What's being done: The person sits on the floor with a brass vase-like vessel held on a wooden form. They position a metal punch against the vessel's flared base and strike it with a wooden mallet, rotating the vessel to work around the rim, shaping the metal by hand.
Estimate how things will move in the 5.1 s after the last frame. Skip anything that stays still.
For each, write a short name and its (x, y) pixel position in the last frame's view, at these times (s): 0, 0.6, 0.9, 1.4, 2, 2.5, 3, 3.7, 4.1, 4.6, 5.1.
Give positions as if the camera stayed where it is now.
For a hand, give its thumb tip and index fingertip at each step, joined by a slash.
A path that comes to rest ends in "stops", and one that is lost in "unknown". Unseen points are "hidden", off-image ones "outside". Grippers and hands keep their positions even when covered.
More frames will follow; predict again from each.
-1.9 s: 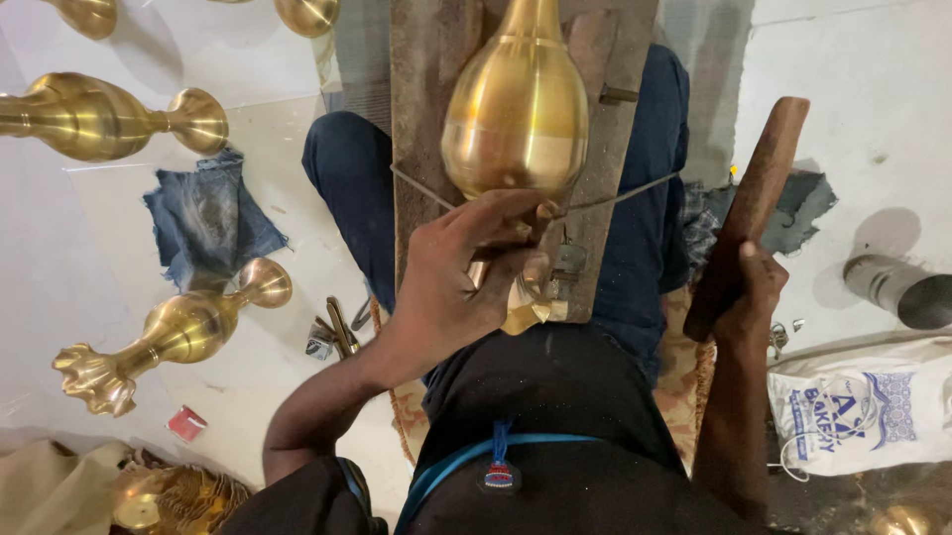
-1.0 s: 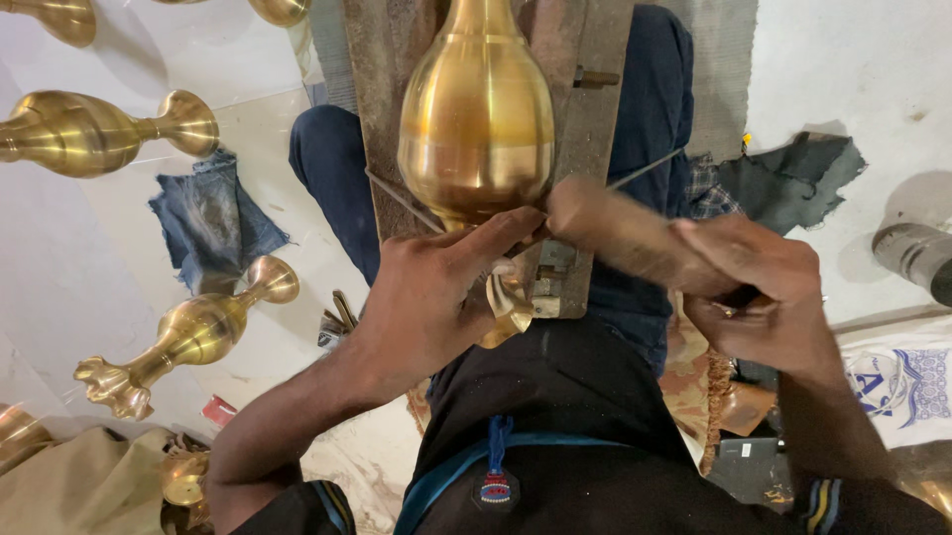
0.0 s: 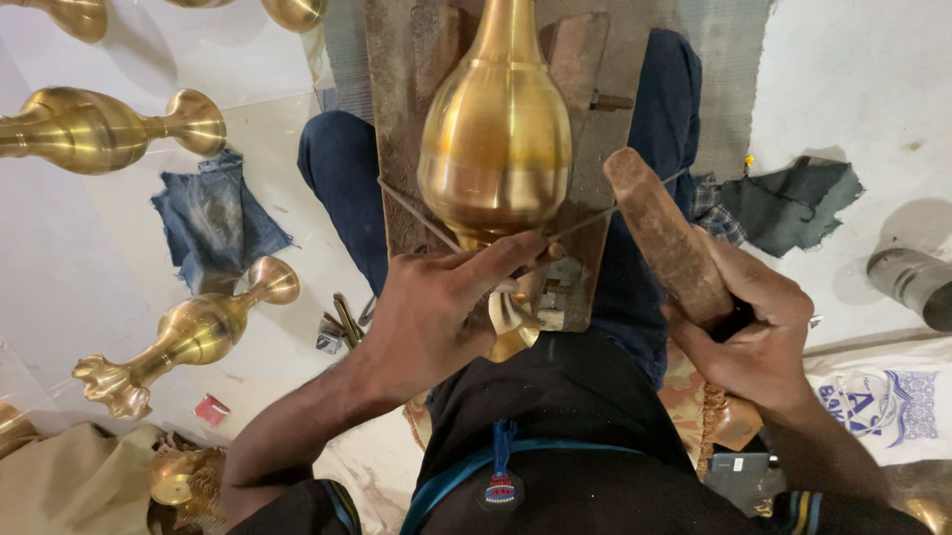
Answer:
brass vase with scalloped rim: (495, 141) (495, 141) (495, 141) (495, 141) (495, 141) (495, 141) (495, 141) (541, 86) (560, 95) (545, 93) (545, 93)
wooden mallet stick: (669, 241) (721, 203) (683, 217) (722, 198) (705, 188) (727, 190) (793, 115) (523, 385) (664, 275) (680, 245) (695, 249)
thin metal punch: (544, 256) (584, 205) (547, 216) (574, 203) (554, 211) (553, 209) (558, 205) (483, 194) (544, 239) (606, 233) (590, 227)
left hand: (503, 319)/(547, 221) (537, 281)/(576, 179) (530, 275)/(559, 170) (517, 256)/(575, 172) (523, 255)/(550, 179) (498, 260)/(558, 176) (514, 250)/(546, 178) (505, 221)/(477, 171) (551, 279)/(542, 219) (531, 295)/(603, 203) (540, 298)/(601, 199)
right hand: (688, 311)/(700, 228) (762, 274)/(776, 180) (768, 269)/(742, 183) (773, 265)/(793, 168) (814, 256)/(765, 148) (837, 249)/(811, 140) (889, 243)/(810, 84) (575, 364)/(581, 323) (603, 313)/(607, 287) (680, 304)/(708, 237) (742, 303)/(749, 230)

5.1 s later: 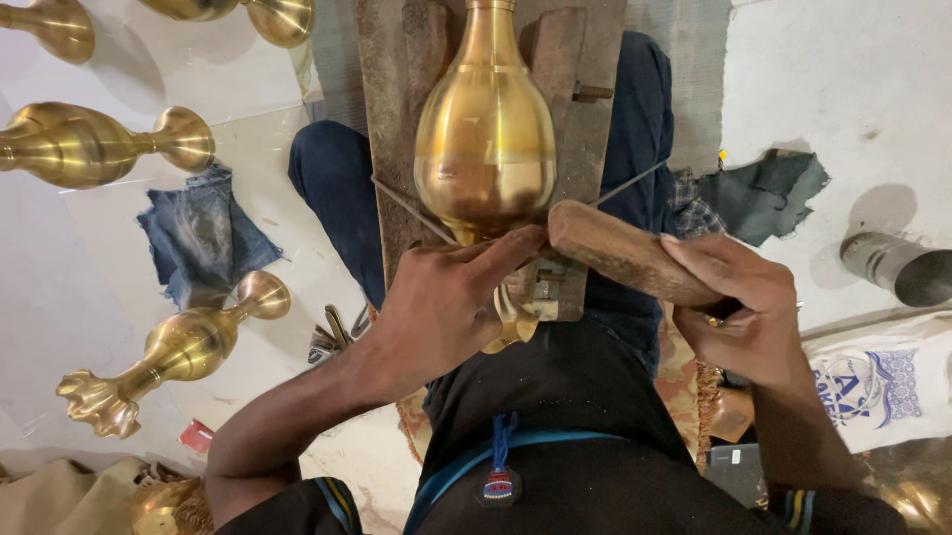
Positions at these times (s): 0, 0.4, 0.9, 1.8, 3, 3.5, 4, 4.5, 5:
brass vase with scalloped rim: (485, 144) (485, 144) (485, 144) (485, 144) (485, 144) (485, 144) (485, 144) (462, 149) (495, 129)
wooden mallet stick: (635, 257) (621, 247) (661, 226) (645, 195) (612, 209) (632, 215) (662, 158) (529, 364) (619, 272)
thin metal punch: (535, 247) (523, 251) (528, 246) (507, 239) (492, 244) (494, 249) (506, 236) (446, 222) (447, 246)
left hand: (498, 310)/(542, 223) (511, 322)/(524, 223) (487, 304)/(522, 222) (493, 303)/(500, 220) (467, 276)/(485, 222) (472, 269)/(489, 215) (470, 269)/(495, 216) (468, 242)/(436, 210) (470, 270)/(446, 224)
right hand: (678, 302)/(676, 240) (670, 299)/(663, 232) (665, 297)/(674, 221) (687, 275)/(653, 185) (707, 263)/(638, 172) (731, 271)/(671, 172) (750, 247)/(653, 150) (560, 363)/(545, 321) (573, 306)/(579, 279)

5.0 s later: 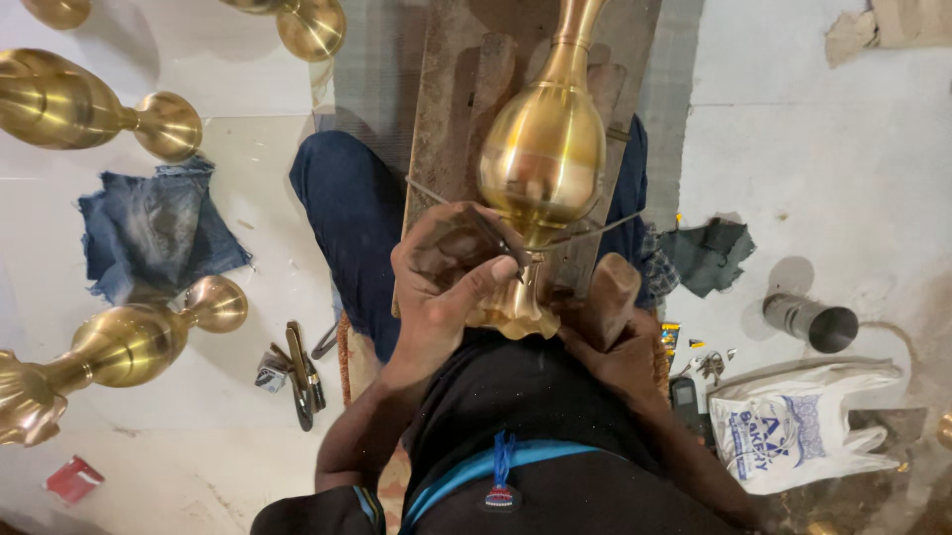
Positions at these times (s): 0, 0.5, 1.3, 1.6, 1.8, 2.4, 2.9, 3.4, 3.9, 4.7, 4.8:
wooden mallet stick: (607, 302) (620, 268) (665, 201) (587, 238) (630, 214) (589, 224) (614, 198) (600, 229) (588, 182) (606, 288) (618, 253)
thin metal punch: (498, 241) (561, 250) (553, 251) (540, 255) (548, 250) (530, 256) (532, 241) (536, 240) (540, 239) (474, 232) (492, 224)
left hand: (515, 266)/(501, 221) (536, 308)/(561, 231) (535, 309)/(550, 237) (529, 307)/(543, 234) (512, 295)/(546, 229) (498, 296)/(525, 235) (495, 300)/(513, 231) (493, 281)/(531, 229) (494, 276)/(526, 233) (496, 255)/(476, 208) (508, 256)/(493, 207)
right hand: (564, 330)/(570, 306) (611, 318)/(631, 277) (660, 305)/(673, 234) (662, 305)/(647, 227) (648, 294)/(660, 218) (653, 282)/(634, 204) (671, 285)/(639, 203) (686, 271)/(672, 198) (671, 256)/(622, 169) (557, 312)/(569, 304) (552, 315)/(561, 297)

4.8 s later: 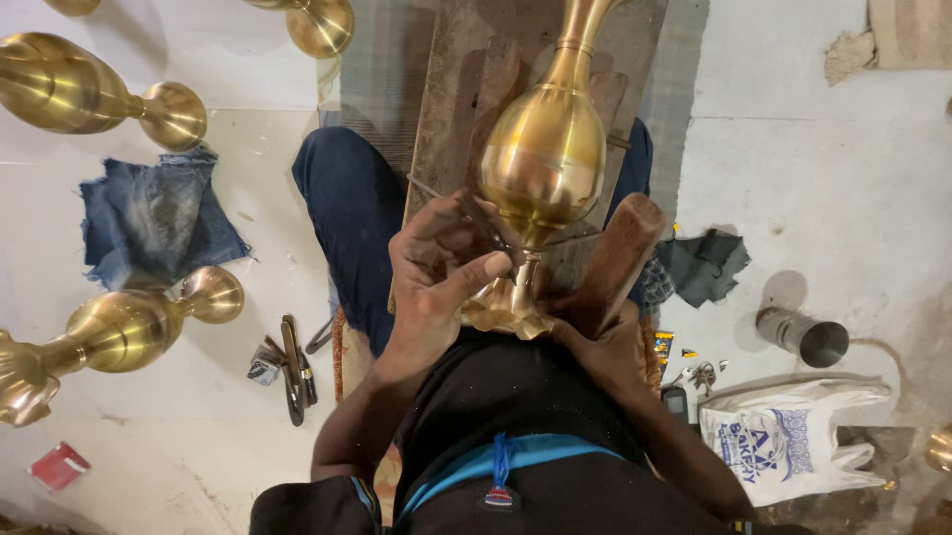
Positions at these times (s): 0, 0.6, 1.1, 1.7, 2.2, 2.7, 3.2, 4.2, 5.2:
wooden mallet stick: (616, 265) (642, 258) (608, 243) (649, 192) (628, 197) (647, 174) (648, 202) (630, 182) (534, 392)
thin metal punch: (491, 229) (552, 257) (545, 257) (549, 251) (540, 250) (541, 245) (546, 245) (548, 245) (458, 218)
left hand: (505, 262)/(493, 212) (519, 303)/(558, 236) (521, 308)/(557, 233) (502, 291)/(549, 230) (502, 300)/(534, 236) (492, 281)/(537, 225) (495, 293)/(541, 228) (509, 265)/(544, 223) (482, 246)/(468, 208)
right hand: (548, 323)/(557, 306) (632, 320)/(660, 267) (651, 302)/(647, 228) (644, 281)/(667, 204) (657, 274)/(647, 200) (641, 262)/(657, 193) (676, 263)/(663, 203) (703, 257)/(662, 166) (556, 342)/(570, 334)

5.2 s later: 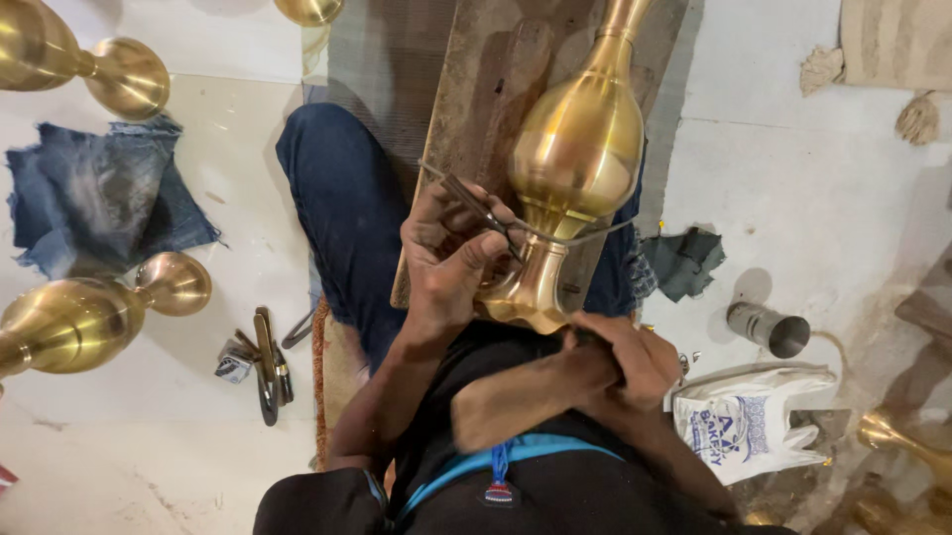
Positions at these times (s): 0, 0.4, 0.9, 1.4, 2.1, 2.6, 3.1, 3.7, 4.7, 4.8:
wooden mallet stick: (543, 389) (630, 266) (613, 245) (672, 214) (585, 242) (674, 215) (700, 157) (591, 225) (650, 222) (656, 236)
thin metal punch: (479, 210) (556, 233) (568, 250) (567, 252) (540, 256) (562, 254) (566, 240) (518, 231) (504, 232) (504, 230)
left hand: (505, 239)/(489, 199) (550, 267)/(559, 212) (530, 290)/(569, 232) (549, 299)/(572, 240) (522, 293)/(542, 238) (503, 285)/(564, 232) (531, 288)/(560, 226) (502, 257)/(511, 225) (509, 229)/(509, 208) (511, 228)/(510, 207)
right hand: (564, 338)/(581, 330) (567, 321)/(570, 304) (607, 309)/(631, 254) (654, 299)/(670, 232) (649, 302)/(639, 229) (661, 292)/(686, 228) (680, 261)/(689, 191) (633, 272)/(631, 227) (563, 275)/(582, 261) (561, 275)/(580, 264)

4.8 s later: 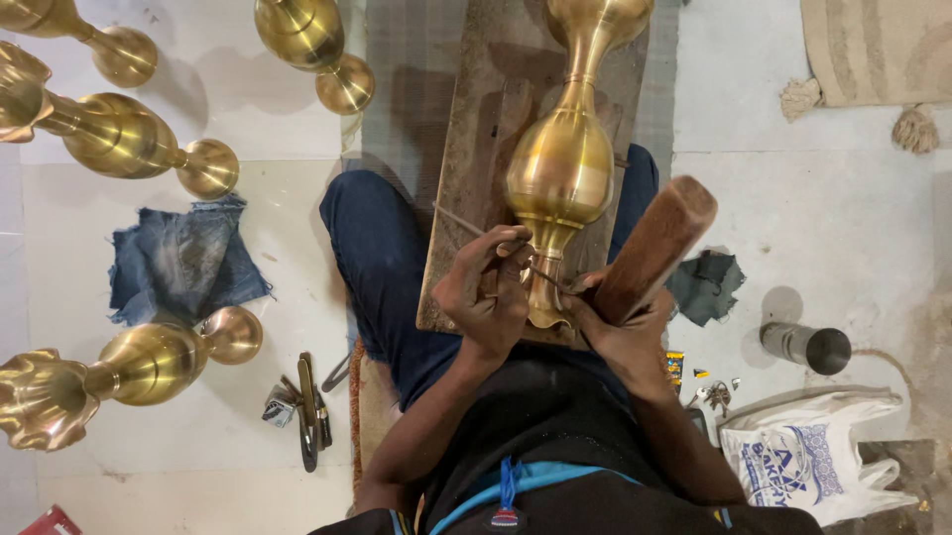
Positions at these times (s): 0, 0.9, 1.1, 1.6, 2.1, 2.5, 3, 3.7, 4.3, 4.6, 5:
wooden mallet stick: (652, 250) (712, 284) (653, 288) (621, 284) (631, 259) (631, 227) (603, 245) (701, 237) (665, 173) (636, 207) (654, 221)
thin metal punch: (506, 250) (589, 207) (605, 223) (597, 239) (604, 233) (611, 225) (601, 227) (603, 236) (601, 217) stops
left hand: (512, 249)/(507, 228) (582, 230)/(601, 187) (562, 249)/(618, 202) (546, 248)/(602, 217) (559, 245)/(607, 208) (564, 255)/(615, 202) (549, 250)/(609, 208) (549, 242)/(609, 216) (549, 256)/(596, 200) (561, 241)/(596, 205) (558, 244)/(592, 203)
right hand: (569, 296)/(585, 283) (594, 311)/(617, 282) (599, 317)/(613, 301) (612, 327)/(626, 311) (620, 313)/(633, 311) (621, 294)/(637, 290) (610, 309)/(616, 289) (646, 279)/(653, 287) (651, 245)/(664, 235) (629, 277)/(633, 258) (674, 265)/(681, 242)

